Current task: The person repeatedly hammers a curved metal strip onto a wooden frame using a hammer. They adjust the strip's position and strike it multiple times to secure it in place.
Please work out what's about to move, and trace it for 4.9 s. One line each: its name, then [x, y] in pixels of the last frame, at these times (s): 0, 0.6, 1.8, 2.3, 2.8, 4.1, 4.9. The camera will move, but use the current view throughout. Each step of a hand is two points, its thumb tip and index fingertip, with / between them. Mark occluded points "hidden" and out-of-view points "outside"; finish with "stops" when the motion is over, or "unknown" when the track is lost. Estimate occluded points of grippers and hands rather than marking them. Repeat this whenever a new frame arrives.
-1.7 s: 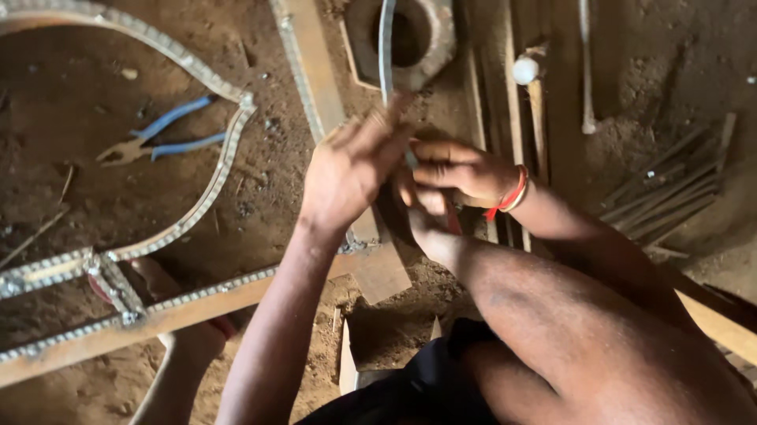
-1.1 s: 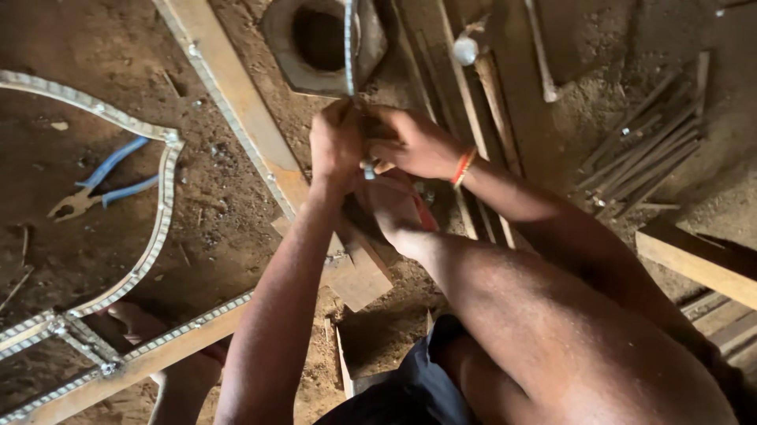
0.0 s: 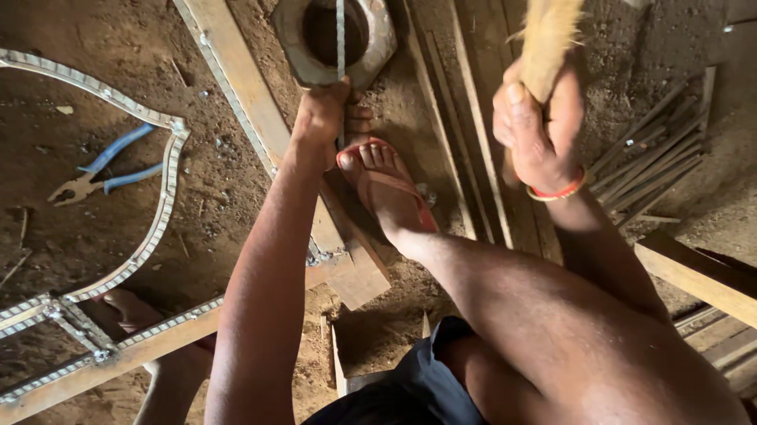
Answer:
curved ribbed metal strip: [341, 65] [342, 68] [320, 119] [270, 226] [156, 227] [167, 226] [166, 227]
wooden-handled hammer: [546, 41] [434, 69] [474, 45] stops
left hand: [344, 78]/[357, 97] [345, 89]/[362, 101] [374, 191]/[366, 145] [281, 212]/[291, 212] [156, 226]/[150, 221] [167, 219]/[160, 215] [158, 223]/[158, 218]
right hand: [512, 92]/[510, 84] [417, 94]/[423, 86] [400, 144]/[386, 135] [369, 154]/[363, 141] [407, 163]/[398, 155] stops

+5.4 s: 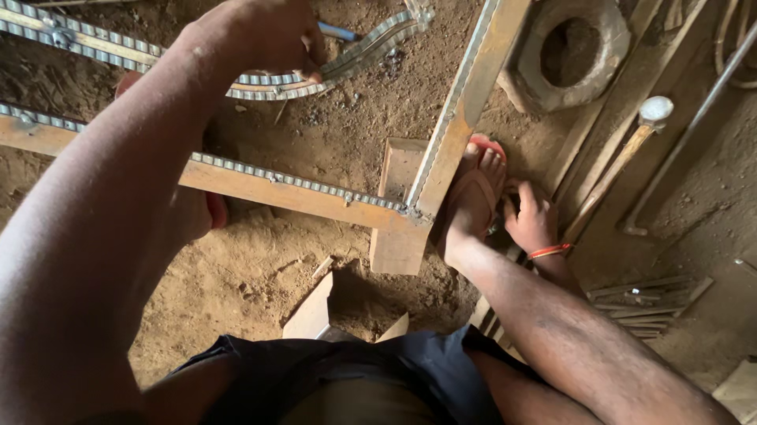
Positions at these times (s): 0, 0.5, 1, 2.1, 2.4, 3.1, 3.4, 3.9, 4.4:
curved ribbed metal strip: [325, 68] [327, 68] [334, 72] [332, 74] [332, 74] [333, 75] [380, 52] [596, 115] [573, 87]
wooden-handled hammer: [622, 158] [622, 158] [622, 158] [622, 158] [622, 158] [622, 158] [622, 158] [622, 158] [638, 193]
left hand: [312, 71]/[325, 67] [320, 73]/[319, 66] [322, 71]/[317, 67] [327, 79]/[327, 70] [325, 80]/[326, 70] [322, 73]/[325, 69] [381, 65]/[376, 53] [581, 109]/[571, 102] [557, 94]/[563, 67]
right hand: [506, 198]/[512, 184] [507, 197]/[513, 183] [510, 197]/[519, 183] [515, 200]/[524, 183] [515, 201]/[523, 186] [517, 201]/[522, 186] [553, 203]/[558, 195] [593, 221]/[629, 217] [604, 225]/[619, 218]

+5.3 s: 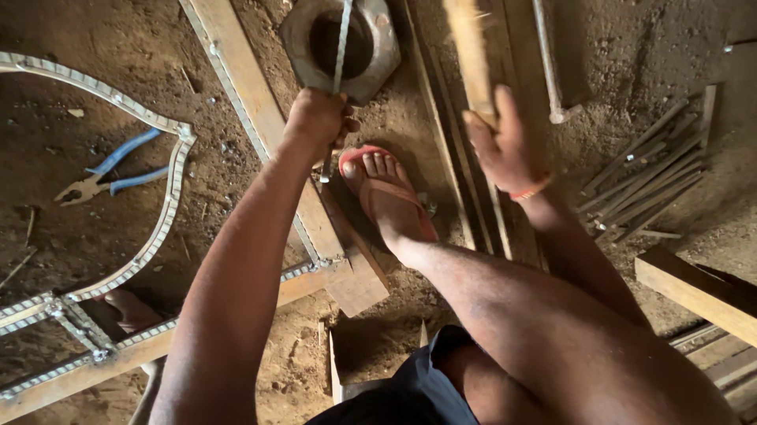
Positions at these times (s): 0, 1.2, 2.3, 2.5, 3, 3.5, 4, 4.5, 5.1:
curved ribbed metal strip: [338, 78] [336, 71] [158, 229] [156, 229] [156, 231] [162, 224] [163, 214] [167, 214] [165, 222]
wooden-handled hammer: [472, 59] [466, 49] [485, 74] [485, 71] [483, 69] [473, 67] [475, 66] [476, 66] [481, 67]
left hand: [344, 96]/[354, 110] [354, 99]/[353, 99] [157, 231]/[147, 223] [156, 234]/[148, 222] [152, 235]/[149, 221] [159, 232]/[153, 216] [158, 219]/[159, 206] [161, 225]/[156, 211] [161, 229]/[158, 221]
right hand: [468, 117]/[474, 106] [466, 109]/[462, 117] [474, 127]/[481, 129] [475, 126]/[482, 127] [474, 126]/[481, 127] [468, 120]/[475, 125] [469, 120]/[474, 127] [469, 121]/[476, 126] [474, 122]/[483, 130]

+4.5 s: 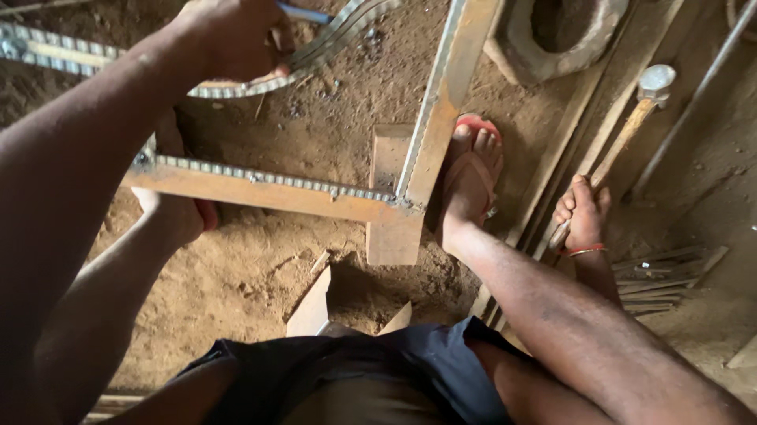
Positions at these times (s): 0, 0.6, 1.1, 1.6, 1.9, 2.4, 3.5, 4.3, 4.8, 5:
curved ribbed metal strip: [293, 59] [294, 66] [295, 66] [294, 67] [291, 66] [303, 68] [514, 63] [553, 70] [562, 65] [576, 77]
wooden-handled hammer: [622, 139] [629, 144] [630, 144] [630, 144] [627, 145] [626, 146] [634, 161] [634, 163] [650, 162] [652, 161]
left hand: [282, 65]/[285, 49] [287, 71]/[288, 60] [291, 76]/[289, 59] [292, 79]/[289, 61] [291, 75]/[288, 54] [298, 74]/[299, 56] [483, 96]/[492, 98] [548, 81]/[521, 80] [556, 83]/[534, 113] [564, 93]/[545, 128]
right hand: [578, 178]/[578, 185] [583, 182]/[583, 193] [585, 183]/[585, 190] [586, 183]/[587, 189] [582, 183]/[583, 190] [583, 183]/[582, 193] [586, 194]/[590, 201] [584, 197]/[585, 205] [615, 201]/[604, 200] [607, 199]/[599, 204]

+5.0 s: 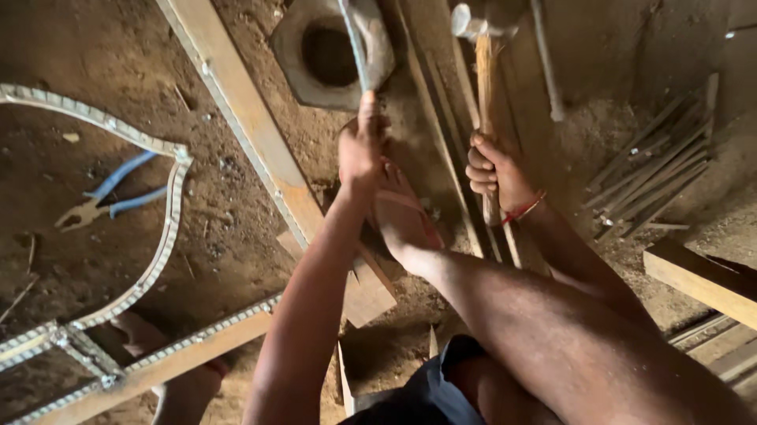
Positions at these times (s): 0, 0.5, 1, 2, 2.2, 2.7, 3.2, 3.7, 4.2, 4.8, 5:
curved ribbed metal strip: [365, 85] [374, 85] [375, 84] [371, 80] [368, 81] [143, 213] [164, 257] [167, 258] [165, 257] [171, 253] [173, 251]
wooden-handled hammer: [485, 89] [458, 87] [450, 64] [435, 72] [471, 78] [475, 90] [470, 87] [470, 84] [468, 84] [472, 80] [467, 76]
left hand: [366, 105]/[385, 132] [373, 96]/[395, 119] [374, 95]/[391, 128] [374, 89]/[390, 126] [368, 97]/[388, 116] [149, 233]/[156, 218] [162, 264]/[157, 250] [165, 270]/[160, 251] [162, 269]/[158, 252] [165, 263]/[163, 249] [168, 259]/[172, 245]
right hand: [479, 144]/[478, 152] [462, 153]/[467, 136] [458, 135]/[469, 115] [444, 136]/[447, 129] [471, 136]/[466, 143] [467, 152]/[474, 143] [463, 146]/[471, 137] stops

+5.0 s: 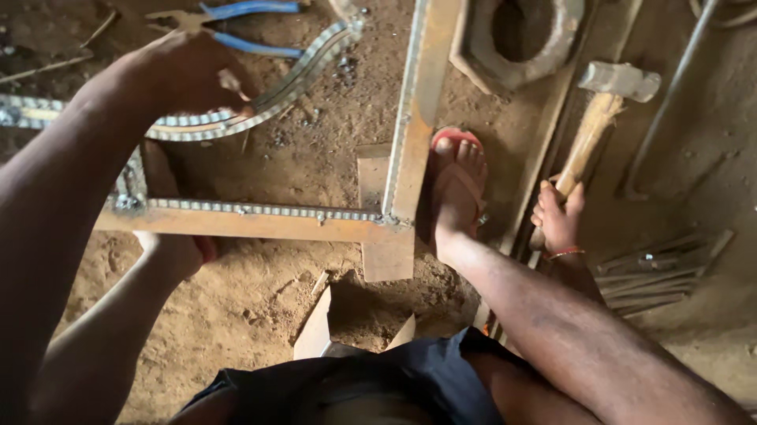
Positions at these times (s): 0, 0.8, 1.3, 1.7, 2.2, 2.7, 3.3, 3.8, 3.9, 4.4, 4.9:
left hand: [246, 108]/[255, 97] [253, 108]/[264, 96] [260, 112]/[270, 86] [264, 106]/[262, 91] [263, 106]/[262, 90] [262, 107]/[260, 92] [259, 107]/[256, 93] [258, 110]/[254, 98] [257, 108]/[255, 98] [258, 103]/[260, 97] [263, 115]/[258, 99]

